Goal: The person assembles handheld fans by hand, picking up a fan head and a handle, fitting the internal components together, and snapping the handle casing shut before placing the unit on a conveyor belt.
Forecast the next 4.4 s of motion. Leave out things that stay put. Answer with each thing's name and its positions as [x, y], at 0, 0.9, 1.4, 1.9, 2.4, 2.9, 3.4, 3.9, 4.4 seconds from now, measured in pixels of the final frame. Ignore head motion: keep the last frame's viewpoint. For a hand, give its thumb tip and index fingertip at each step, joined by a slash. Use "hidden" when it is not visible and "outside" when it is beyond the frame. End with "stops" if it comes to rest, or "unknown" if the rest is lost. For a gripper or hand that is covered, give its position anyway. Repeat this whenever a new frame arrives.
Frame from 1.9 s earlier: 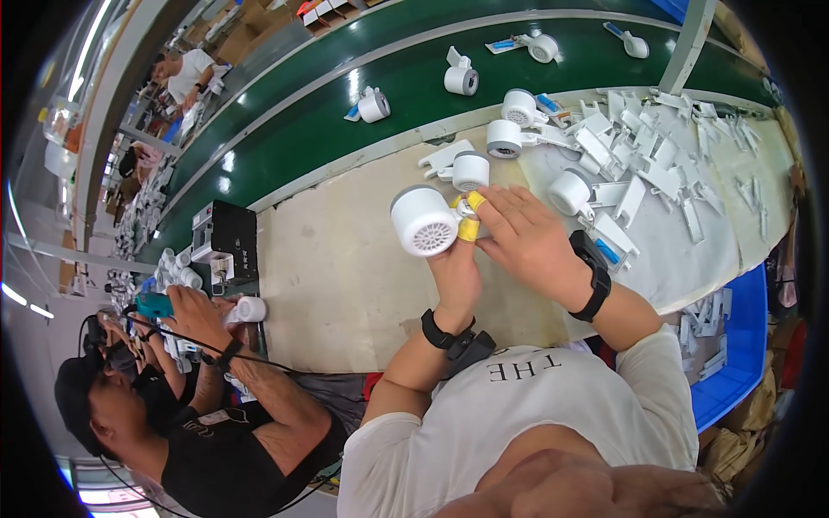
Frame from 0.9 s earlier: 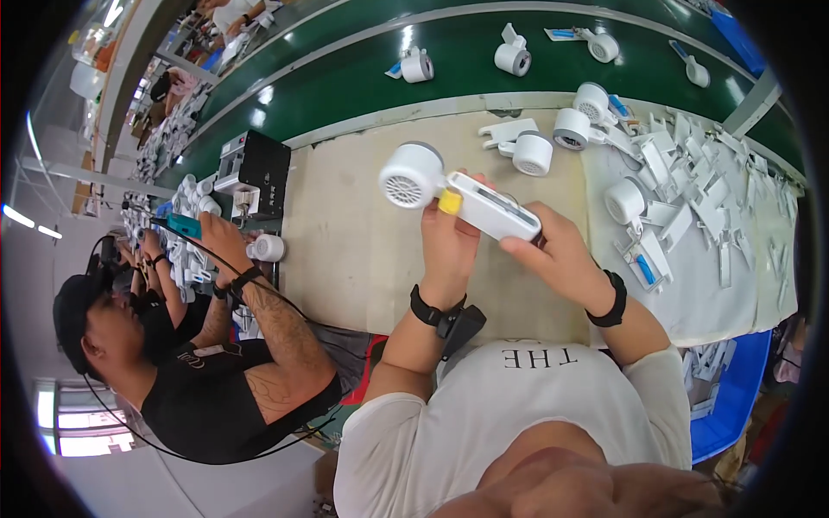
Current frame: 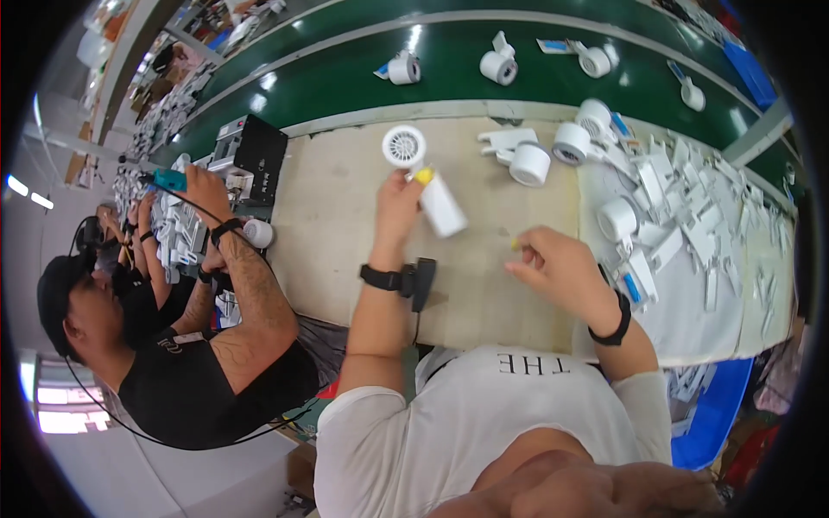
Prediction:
white handheld fan: [420, 175] [370, 195] [348, 205] [348, 205] [348, 205] [348, 205] hidden hidden hidden
white handheld fan: [400, 70] [396, 74] [591, 178] [613, 208] [590, 224] [590, 228] [604, 241] [589, 203] [563, 186]
white plastic handle cover: hidden hidden hidden hidden hidden hidden hidden [711, 224] [590, 220]
left hand: [419, 175]/[417, 168] [395, 75]/[384, 66] [500, 176]/[524, 168] [528, 174]/[568, 193] [553, 211]/[566, 201] [565, 245]/[556, 221] [562, 262]/[561, 249] [558, 204]/[570, 200] [552, 197]/[561, 182]
right hand: [516, 270]/[524, 247] [512, 270]/[517, 255] [533, 247]/[521, 210] [681, 221]/[637, 161] [606, 236]/[628, 185] [610, 249]/[624, 182] [589, 254]/[593, 193] [690, 250]/[702, 224] [590, 247]/[609, 206]

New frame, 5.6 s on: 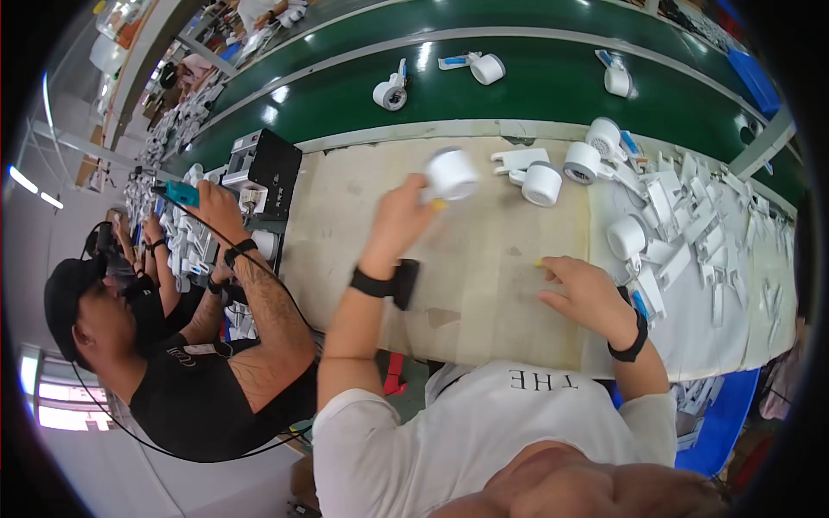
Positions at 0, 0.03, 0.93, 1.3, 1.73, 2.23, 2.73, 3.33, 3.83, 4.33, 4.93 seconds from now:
white handheld fan: [443, 180] [417, 182] [331, 223] [331, 223] [331, 223] [331, 223] [331, 223] [331, 223] [331, 223] [331, 223] hidden
white handheld fan: [391, 91] [391, 91] [426, 90] [565, 229] [590, 318] [626, 268] [615, 270] [603, 251] [556, 210] [579, 211] [557, 211]
white plastic handle cover: hidden hidden hidden hidden hidden hidden hidden hidden hidden [691, 242] [584, 241]
left hand: [436, 206]/[425, 187] [410, 210]/[401, 193] [426, 82]/[424, 78] [545, 217]/[559, 192] [574, 229]/[600, 264] [587, 271]/[590, 255] [580, 279]/[579, 253] [580, 264]/[582, 258] [520, 220]/[533, 199] [551, 214]/[562, 198] [553, 222]/[563, 204]
right hand: [543, 296]/[541, 268] [545, 295]/[545, 266] [551, 272]/[549, 234] [569, 260]/[578, 217] [622, 332]/[629, 309] [652, 306]/[673, 221] [626, 310]/[645, 227] [606, 239]/[605, 201] [686, 272]/[687, 269] [683, 273]/[678, 253] [585, 267]/[601, 220]

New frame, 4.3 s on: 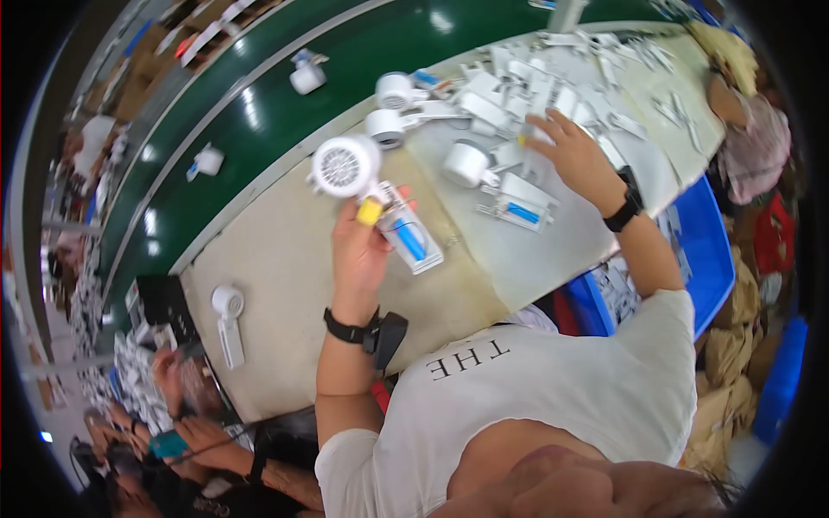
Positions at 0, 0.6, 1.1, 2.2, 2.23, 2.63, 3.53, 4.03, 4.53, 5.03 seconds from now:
white handheld fan: [369, 192] [358, 203] [346, 209] [226, 296] [229, 312] stops
white handheld fan: [206, 162] [206, 162] [206, 162] [206, 162] [206, 162] [172, 191] [352, 221] [425, 209] [429, 200] [436, 205]
white handheld fan: [307, 74] [307, 74] [307, 74] [307, 74] [307, 74] [258, 107] [295, 218] stops
white plastic handle cover: [549, 123] [415, 204] hidden hidden hidden hidden hidden hidden hidden hidden
left hand: [370, 202]/[378, 178] [379, 206]/[385, 182] [391, 204]/[374, 184] [224, 277]/[214, 277] [219, 263]/[208, 264] [199, 174]/[178, 176] [292, 127]/[381, 155] [339, 156]/[410, 154] [376, 214]/[384, 192] [418, 234]/[404, 215]
right hand: [559, 156]/[542, 142] [435, 224]/[416, 176] [416, 216]/[395, 170] [419, 238]/[396, 212] [408, 223]/[386, 200] [277, 123]/[258, 112] [417, 244]/[336, 203] [438, 213]/[408, 158] [462, 194]/[446, 164] [472, 204]/[450, 165]

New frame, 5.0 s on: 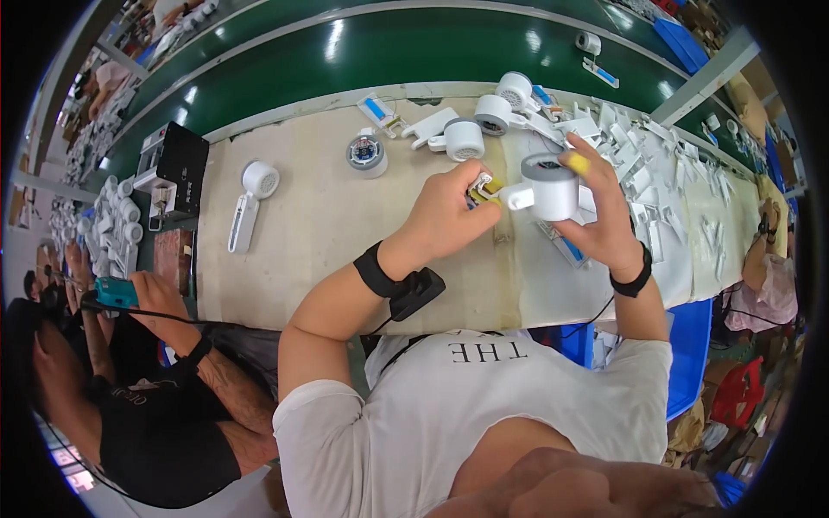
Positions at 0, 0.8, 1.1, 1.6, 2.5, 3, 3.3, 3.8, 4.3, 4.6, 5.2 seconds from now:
white handheld fan: [534, 190] [543, 225] [499, 149] [484, 145] [430, 150] [297, 170] [270, 206] [263, 209] stops
white handheld fan: [592, 52] [592, 52] [592, 52] [592, 52] [592, 52] [592, 52] [539, 41] [499, 118] [535, 196] [561, 195] [549, 205]
white plastic handle cover: hidden [681, 246] [664, 238] [555, 190] [522, 178] hidden hidden hidden hidden hidden hidden
left hand: [496, 210]/[489, 188] [502, 236]/[505, 232] [480, 161]/[496, 153] [489, 160]/[498, 145] [460, 166]/[460, 134] [300, 200]/[282, 185] [278, 209]/[261, 185] [464, 112]/[482, 113] [472, 153]/[507, 169] [498, 193]/[507, 184] [504, 227]/[492, 204]
right hand: [554, 208]/[563, 166] [567, 229]/[561, 191] [654, 249]/[669, 233] [537, 223]/[557, 173] [506, 221]/[513, 207] [543, 92]/[540, 91] [549, 72]/[560, 68] [496, 140]/[499, 142] [533, 233]/[553, 158] [561, 200]/[584, 182] [565, 217]/[570, 167]

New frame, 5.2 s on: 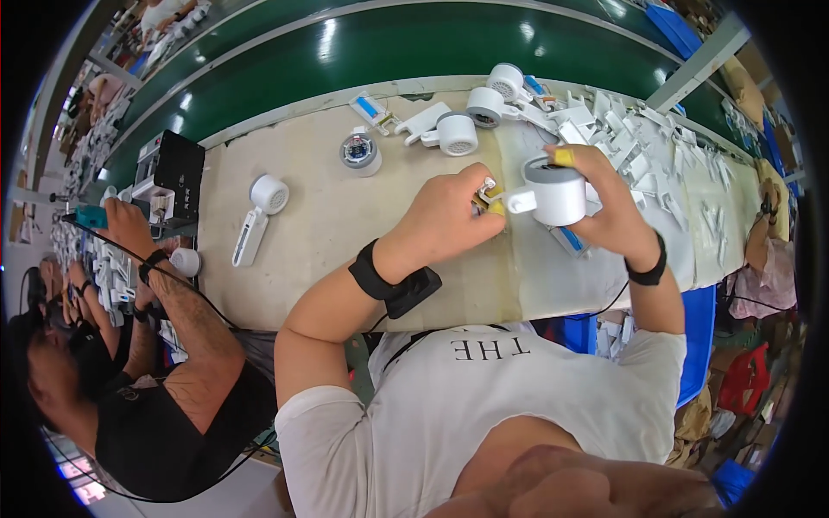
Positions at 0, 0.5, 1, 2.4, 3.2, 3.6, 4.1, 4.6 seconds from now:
white handheld fan: [363, 142] [363, 142] [363, 142] [363, 142] [363, 142] [363, 142] [363, 142] [354, 121]
white handheld fan: [538, 194] [558, 188] [514, 151] [439, 157] [316, 201] [323, 185] [317, 189] [277, 208]
white plastic handle cover: hidden hidden [643, 168] [478, 193] [391, 208] [403, 211] [368, 217] hidden
left hand: [497, 218]/[484, 196] [500, 231]/[489, 206] [451, 178]/[469, 171] [457, 176]/[452, 147] [355, 209]/[344, 177] [355, 198]/[350, 162] [331, 195]/[328, 173] [316, 214]/[280, 185]
right hand: [557, 205]/[559, 155] [549, 215]/[527, 156] [648, 186]/[650, 159] [502, 227]/[498, 189] [420, 208]/[413, 191] [428, 217]/[440, 200] [404, 245]/[412, 226] [363, 145]/[346, 111]

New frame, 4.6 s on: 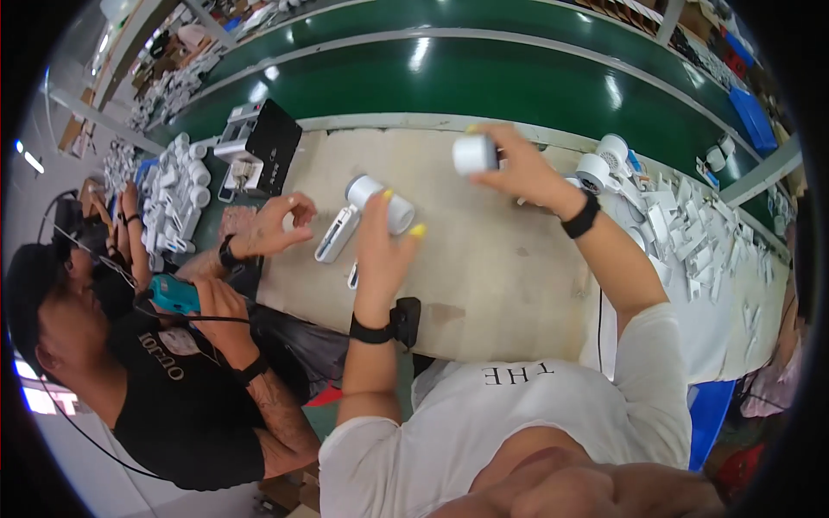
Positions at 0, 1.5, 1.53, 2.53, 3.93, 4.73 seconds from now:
white handheld fan: [477, 154] [621, 263] [621, 263] [627, 264] [595, 220] [563, 208]
white plastic handle cover: hidden hidden hidden hidden [709, 237] [587, 241]
left hand: [416, 232]/[389, 194] [579, 257]/[585, 247] [581, 258]/[586, 248] [588, 286]/[583, 258] [588, 235]/[594, 222] [569, 217]/[566, 195]
right hand: [479, 180]/[471, 142] [626, 274]/[640, 258] [626, 274]/[639, 258] [632, 295]/[633, 238] [698, 255]/[708, 229] [582, 259]/[606, 218]

